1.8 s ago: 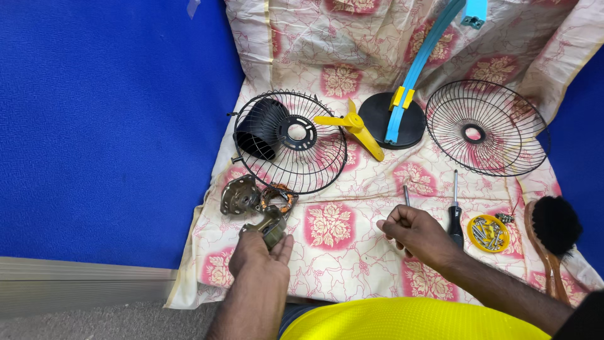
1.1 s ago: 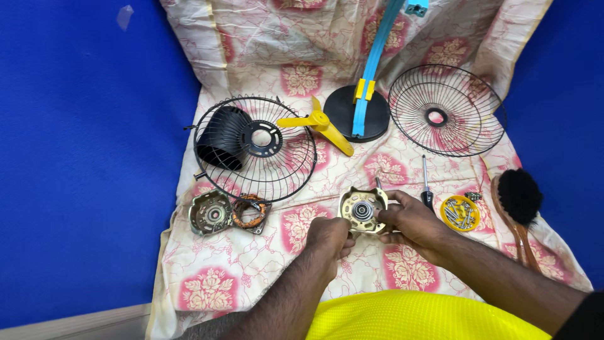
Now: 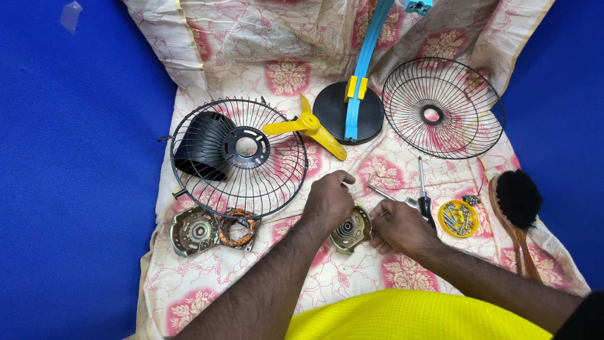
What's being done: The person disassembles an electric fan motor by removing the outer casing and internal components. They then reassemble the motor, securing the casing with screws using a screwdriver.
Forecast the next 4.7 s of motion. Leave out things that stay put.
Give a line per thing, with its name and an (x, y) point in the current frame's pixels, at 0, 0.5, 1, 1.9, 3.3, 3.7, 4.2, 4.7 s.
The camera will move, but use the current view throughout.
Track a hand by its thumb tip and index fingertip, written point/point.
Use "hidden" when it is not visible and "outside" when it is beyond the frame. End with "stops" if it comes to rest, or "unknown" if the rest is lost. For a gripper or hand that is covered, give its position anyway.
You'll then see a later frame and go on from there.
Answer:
metal motor rear housing: (349, 229) (349, 223) (357, 218) (353, 225) (373, 226) stops
copper-wound stator: (237, 229) (237, 229) (237, 229) (237, 229) (235, 223) (231, 229) (236, 239) (287, 240)
rotor with steel shaft: (400, 200) (400, 200) (405, 199) (374, 204) (395, 191) (401, 193) stops
black wire rear fan guard: (240, 157) (240, 157) (240, 157) (240, 157) (240, 157) (240, 157) (229, 148) (239, 152)
left hand: (347, 194)/(353, 183) (330, 234)/(324, 225) (335, 233)/(330, 221) (334, 229)/(331, 206) (252, 237)/(207, 235) (250, 243)/(205, 230) (250, 259)/(209, 230) (295, 264)/(264, 224)
right hand: (375, 219)/(373, 223) (371, 224)/(373, 222) (398, 205)/(405, 181) (364, 219)/(368, 204) (389, 197)/(411, 169) (298, 200)/(293, 203) (286, 177)/(274, 184) (298, 213)/(293, 205)

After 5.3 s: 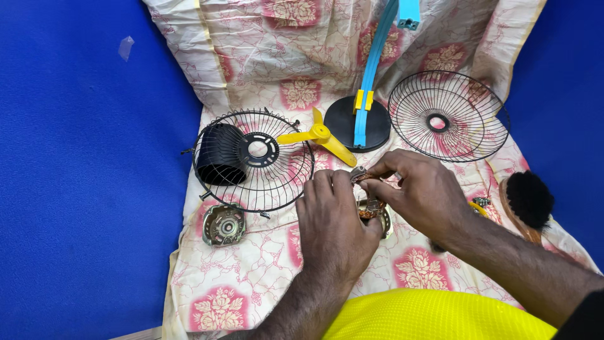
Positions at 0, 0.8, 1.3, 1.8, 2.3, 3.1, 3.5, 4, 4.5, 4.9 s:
copper-wound stator: (366, 194) (387, 194) (392, 197) (387, 209) (379, 217) stops
left hand: (371, 222)/(344, 182) (387, 221)/(367, 173) (400, 203)/(360, 164) (381, 209)/(356, 203) (369, 218)/(359, 222) (367, 215)/(358, 223) (364, 212)/(353, 213) (363, 211)/(355, 213) (366, 214)/(355, 215) (359, 216)/(355, 211)
right hand: (367, 188)/(375, 180) (401, 185)/(396, 175) (404, 192)/(400, 180) (402, 204)/(399, 193) (386, 209)/(386, 202) (389, 217)/(386, 204) (388, 218)/(387, 209) (388, 220)/(389, 214) (378, 232)/(390, 198) (379, 240)/(379, 193)

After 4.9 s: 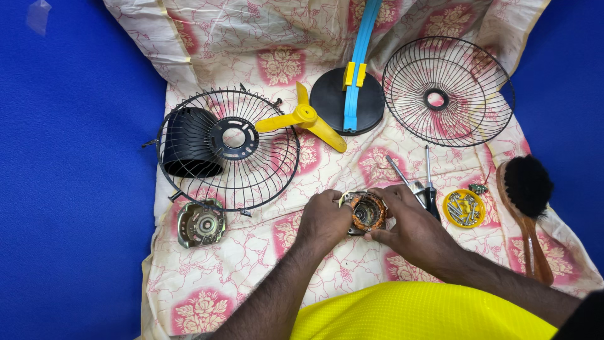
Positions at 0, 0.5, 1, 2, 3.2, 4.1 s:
metal motor rear housing: (362, 217) (357, 216) (358, 217) (355, 224) hidden (368, 230)
rotor with steel shaft: (411, 186) (411, 186) (411, 186) (418, 192) (405, 235) (368, 235)
left hand: (346, 210)/(342, 202) (340, 215)/(338, 210) (339, 219)/(338, 213) (330, 214)/(323, 205) (398, 198)/(393, 192) (361, 243)/(347, 203)
right hand: (367, 239)/(368, 186) (373, 239)/(372, 191) (375, 243)/(372, 190) (407, 191)/(415, 165) (408, 200)/(397, 180) (381, 216)/(375, 205)

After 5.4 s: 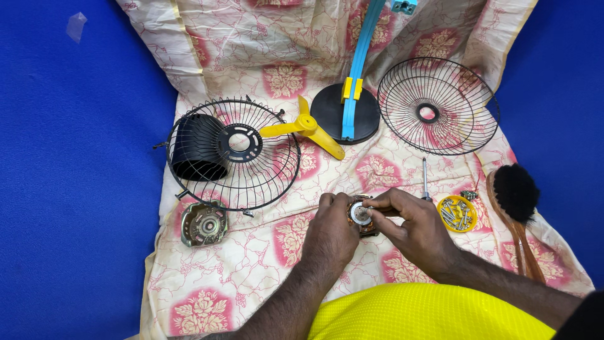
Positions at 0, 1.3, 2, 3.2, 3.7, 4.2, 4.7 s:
metal motor rear housing: (363, 223) (357, 219) (368, 165) (368, 141) (409, 122) (465, 105) (454, 110)
copper-wound stator: (362, 217) (359, 216) (376, 177) (381, 152) (410, 162) hidden hidden
rotor with steel shaft: (361, 213) (362, 215) (388, 180) (407, 167) (398, 187) hidden hidden
left hand: (355, 230)/(345, 203) (354, 217)/(339, 215) (377, 181)/(336, 158) (393, 170)/(361, 131) (380, 176)/(408, 111) (430, 155)/(472, 146) (421, 151)/(458, 121)
right hand: (373, 217)/(372, 205) (375, 213)/(372, 213) (396, 174)/(389, 161) (408, 152)/(386, 141) (422, 161)/(437, 90) (433, 147)/(540, 108) (435, 154)/(511, 91)

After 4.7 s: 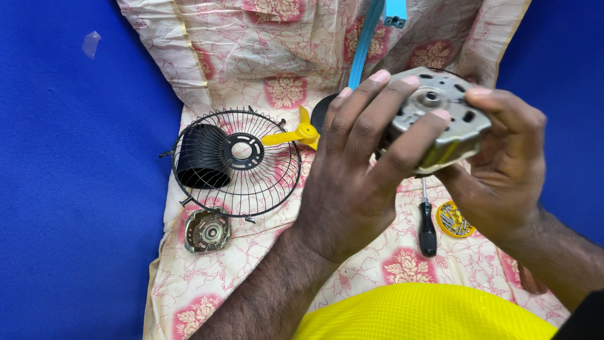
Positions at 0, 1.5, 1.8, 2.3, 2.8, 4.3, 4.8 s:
metal motor rear housing: (431, 115) (356, 221) (356, 225) (351, 224) (348, 224) stops
left hand: (404, 154)/(430, 123) (351, 209)/(356, 213) (349, 213)/(347, 217) (347, 215)/(333, 217) (344, 221)/(332, 214) (346, 218)/(333, 217) (334, 212)/(317, 213)
right hand: (419, 157)/(480, 96) (364, 210)/(355, 218) (364, 215)/(357, 222) (367, 212)/(363, 218) (363, 219)/(362, 217) (362, 216)/(369, 222) (362, 213)/(368, 220)

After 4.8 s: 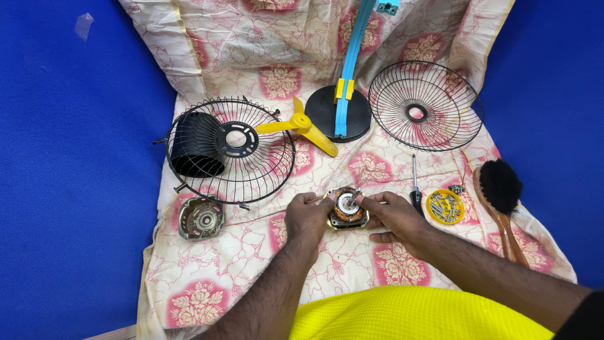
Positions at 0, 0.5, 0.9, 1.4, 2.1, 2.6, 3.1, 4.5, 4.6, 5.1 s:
metal motor front cover: (201, 218) (202, 212) (209, 217) (273, 221) (354, 195) (365, 182) (359, 186) (351, 198) stops
left hand: (332, 199)/(315, 200) (233, 219)/(208, 228) (239, 232)/(219, 231) (271, 228)/(277, 233) (320, 196)/(337, 197) (347, 179)/(345, 188) (343, 184)/(340, 192) (338, 198)/(337, 205) stops
right hand: (361, 200)/(366, 207) (384, 195)/(378, 217) (383, 200)/(375, 221) (379, 212)/(372, 219) (384, 201)/(377, 185) (393, 178)/(385, 179) (383, 184)/(378, 190) (374, 198)/(367, 200) stops

